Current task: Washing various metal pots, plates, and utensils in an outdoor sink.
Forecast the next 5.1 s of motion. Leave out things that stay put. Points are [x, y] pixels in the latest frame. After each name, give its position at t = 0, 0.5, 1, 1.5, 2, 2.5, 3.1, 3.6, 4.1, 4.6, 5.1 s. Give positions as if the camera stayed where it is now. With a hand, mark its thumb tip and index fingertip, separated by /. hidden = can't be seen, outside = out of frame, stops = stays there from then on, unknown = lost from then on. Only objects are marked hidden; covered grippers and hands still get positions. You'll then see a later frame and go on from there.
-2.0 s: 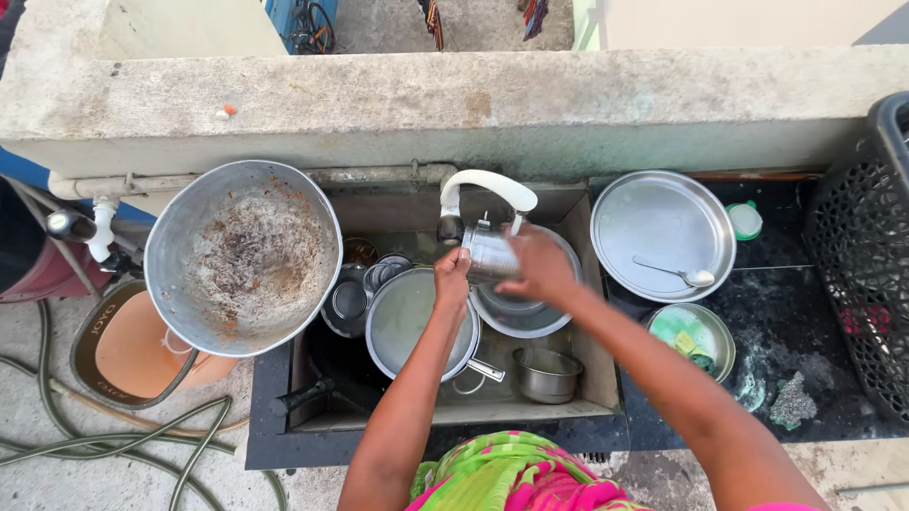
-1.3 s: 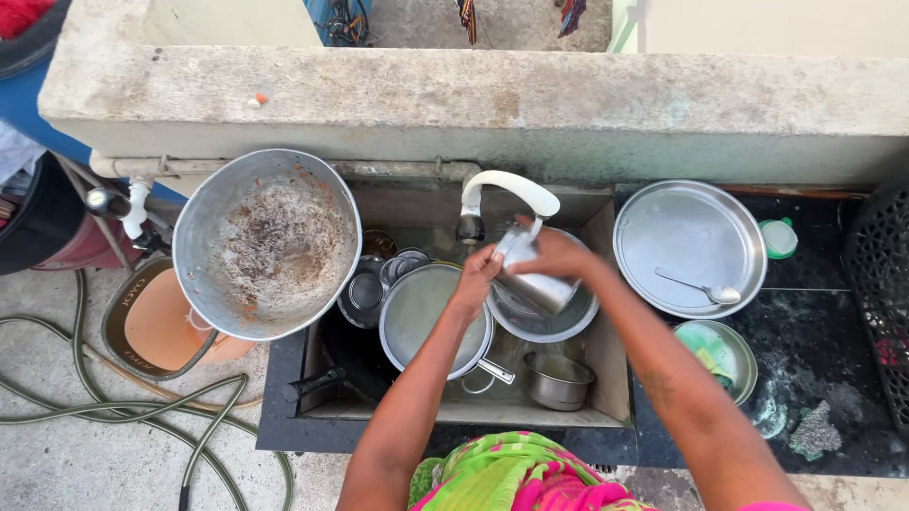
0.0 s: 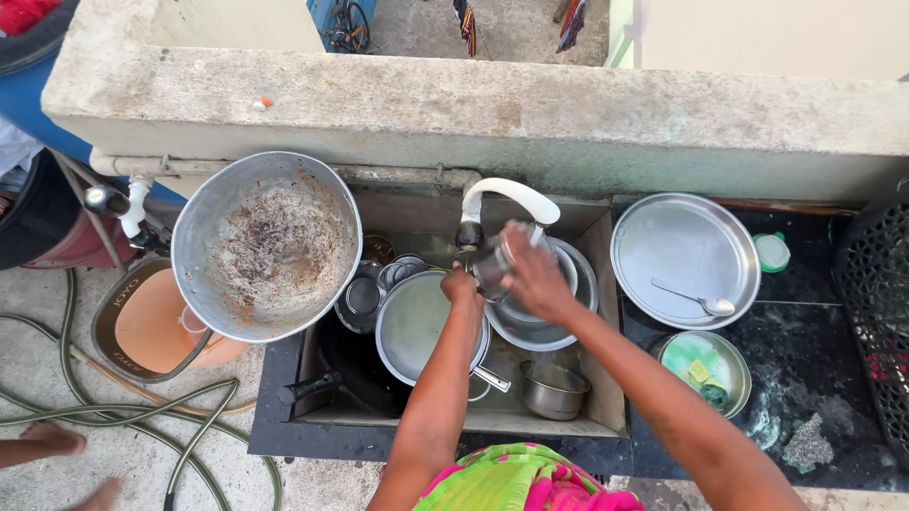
steel can with wire handle: [504, 260] [534, 252] [543, 259] [538, 275] [545, 277] [526, 248] [534, 263] [535, 261] [544, 259] [540, 267] [522, 259]
left hand: [456, 260]/[467, 267] [490, 241]/[495, 248] [486, 231]/[486, 233] [511, 234]/[523, 242] [525, 254]/[527, 258] [476, 249]/[480, 258] [488, 245]/[493, 250] [491, 245]/[491, 248] [531, 255]/[506, 226] [512, 250]/[515, 248] [515, 259]/[488, 251]
right hand: [500, 277]/[510, 225] [504, 237]/[507, 227] [516, 278]/[504, 244] [521, 281]/[528, 242] [564, 317]/[561, 307] [531, 282]/[514, 268] [505, 262]/[509, 257] [519, 268]/[522, 268] [567, 229]/[559, 244] [557, 263]/[545, 253] [528, 247]/[528, 233]

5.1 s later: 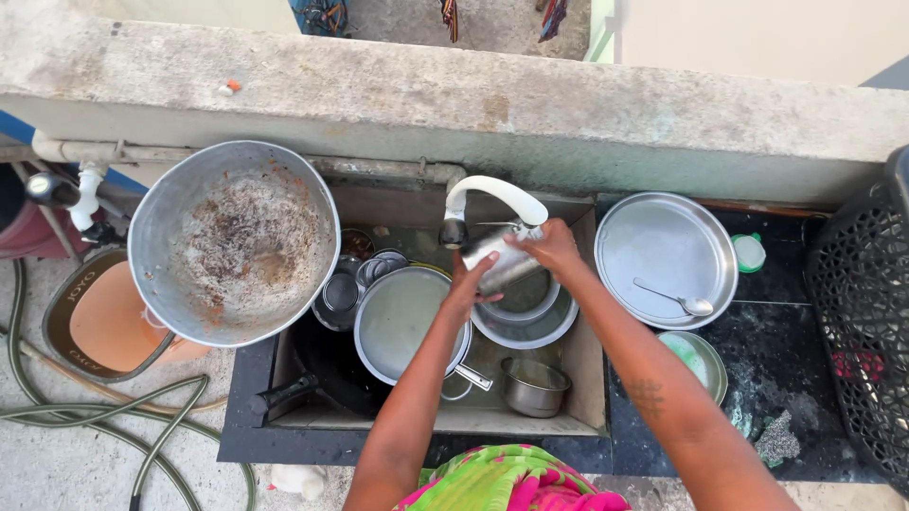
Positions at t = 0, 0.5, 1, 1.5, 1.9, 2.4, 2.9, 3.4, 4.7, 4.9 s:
left hand: [492, 257]/[465, 247] [507, 275]/[468, 236] [486, 266]/[464, 247] [495, 270]/[474, 251] [492, 268]/[505, 263] [458, 264]/[489, 263] [465, 257]/[488, 258] [463, 256]/[487, 254] [501, 278]/[455, 256] [533, 276]/[497, 225]
right hand: [506, 245]/[506, 231] [518, 246]/[513, 247] [522, 233]/[518, 219] [520, 228]/[515, 224] [504, 232]/[530, 221] [549, 279]/[533, 267] [501, 277]/[497, 273] [497, 294]/[482, 286] [503, 250]/[505, 245] [518, 242]/[514, 230]

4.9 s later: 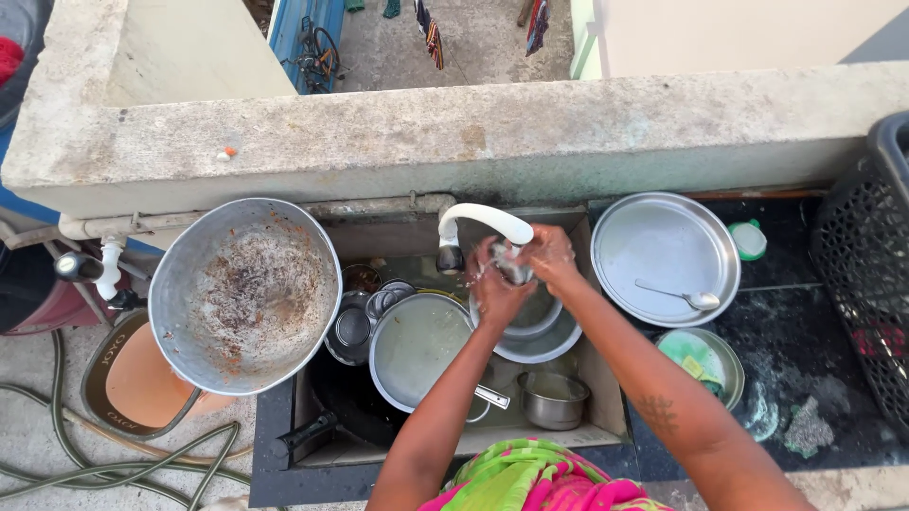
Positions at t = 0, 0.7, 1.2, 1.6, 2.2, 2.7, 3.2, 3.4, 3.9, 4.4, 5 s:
steel can with wire handle: [508, 264] [496, 288] [491, 275] [502, 274] [509, 302] [511, 285] [503, 300] [510, 292] [520, 303] outside outside
left hand: [532, 283]/[489, 238] [468, 279]/[485, 290] [460, 290]/[494, 281] [469, 288]/[501, 281] [471, 302]/[520, 303] [496, 264]/[497, 280] [470, 307]/[508, 304] [464, 313]/[493, 307] [478, 342]/[486, 311] [619, 352]/[631, 346] [657, 307]/[664, 303]
right hand: [511, 252]/[507, 241] [518, 259]/[506, 252] [485, 314]/[503, 280] [498, 326]/[516, 284] [577, 295]/[567, 289] [521, 264]/[510, 252] [518, 303]/[531, 292] [535, 275]/[538, 287] [565, 282]/[555, 288] outside outside

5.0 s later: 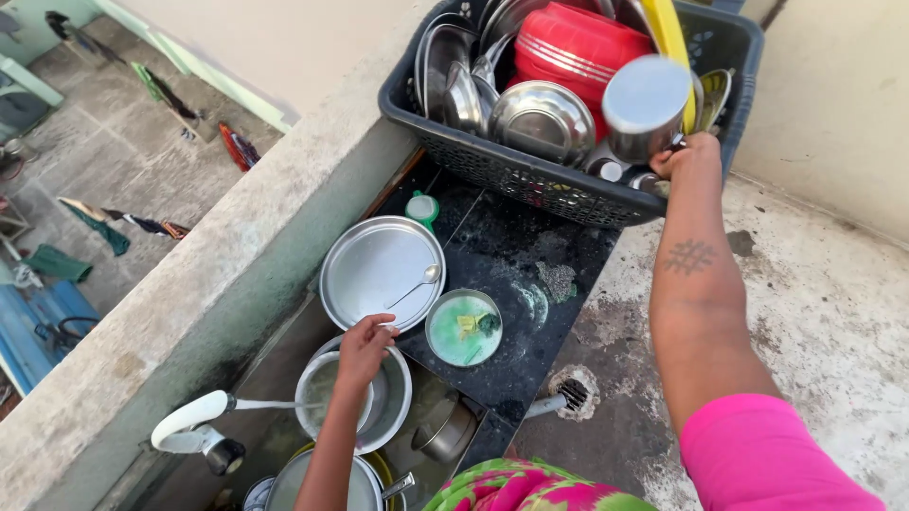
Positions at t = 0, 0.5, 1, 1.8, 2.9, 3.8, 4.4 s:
steel can with wire handle: [648, 108] [630, 138] [630, 138] [630, 138] [630, 138] hidden hidden
steel spoon: [415, 287] [426, 285] [301, 391] [279, 410] [573, 77] hidden hidden
round steel plate: [382, 275] [382, 275] [382, 275] [382, 275] [379, 284] [354, 307] [330, 330]
left hand: [387, 329]/[393, 318] [409, 297]/[408, 280] [319, 404]/[302, 390] [323, 397]/[329, 400] [362, 335]/[361, 334] [332, 349]/[331, 344] [296, 411]/[320, 396]
right hand: [685, 138]/[672, 130] [719, 129]/[708, 113] [364, 303]/[359, 320] [252, 429]/[243, 434] [578, 90]/[587, 60] [374, 355]/[373, 346] [342, 279]/[339, 281]

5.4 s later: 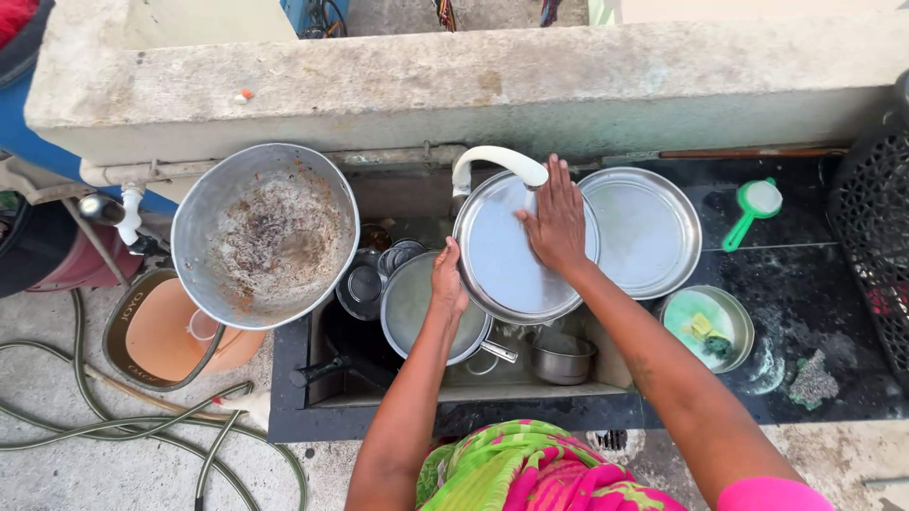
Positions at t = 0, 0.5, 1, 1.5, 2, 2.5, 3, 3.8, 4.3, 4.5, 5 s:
round steel plate: [525, 246] [531, 231] [564, 259] [546, 278] [546, 273] [576, 269] [597, 269] [557, 271] [572, 255] [570, 266] [599, 242]
left hand: [449, 238]/[468, 238] [447, 226]/[468, 226] [483, 230]/[497, 235] [473, 246]/[488, 248] [477, 245]/[488, 251] [480, 257]/[494, 253] [503, 234]/[518, 213] [477, 243]/[478, 220] [498, 237]/[495, 217] [492, 224]/[502, 193] [502, 218]/[511, 197]
right hand: [514, 210]/[545, 164] [510, 293]/[517, 237] [485, 208]/[499, 214] [529, 190]/[532, 194] [540, 193]/[546, 193] [644, 198]/[643, 215] [615, 309]/[619, 313] [522, 244]/[532, 193] [514, 309]/[503, 259] [543, 319]/[500, 272] [545, 300]/[518, 258]

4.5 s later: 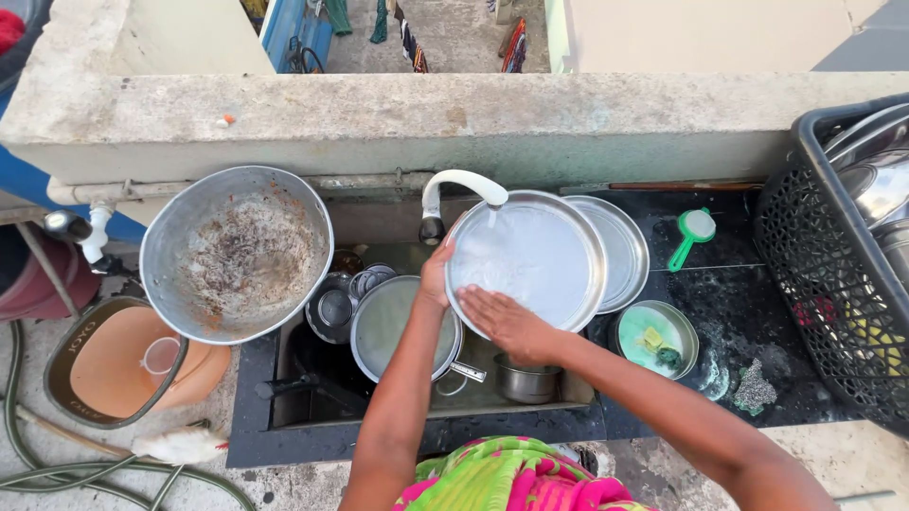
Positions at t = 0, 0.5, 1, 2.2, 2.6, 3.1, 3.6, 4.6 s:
round steel plate: [525, 265] [550, 247] [549, 241] [504, 254] [500, 262] [520, 237] [511, 256] [590, 255]
left hand: [458, 240]/[467, 212] [467, 235]/[476, 217] [466, 235]/[478, 216] [450, 222]/[454, 201] [433, 240]/[437, 226] [468, 243]/[464, 226] [458, 242]/[460, 232] [503, 242]/[521, 238]
right hand: [507, 330]/[466, 285] [508, 311]/[483, 272] [499, 301]/[472, 258] [479, 241]/[498, 200] [557, 267]/[558, 246] [588, 252]/[582, 227] [586, 265]/[566, 247] [667, 238]/[661, 241]

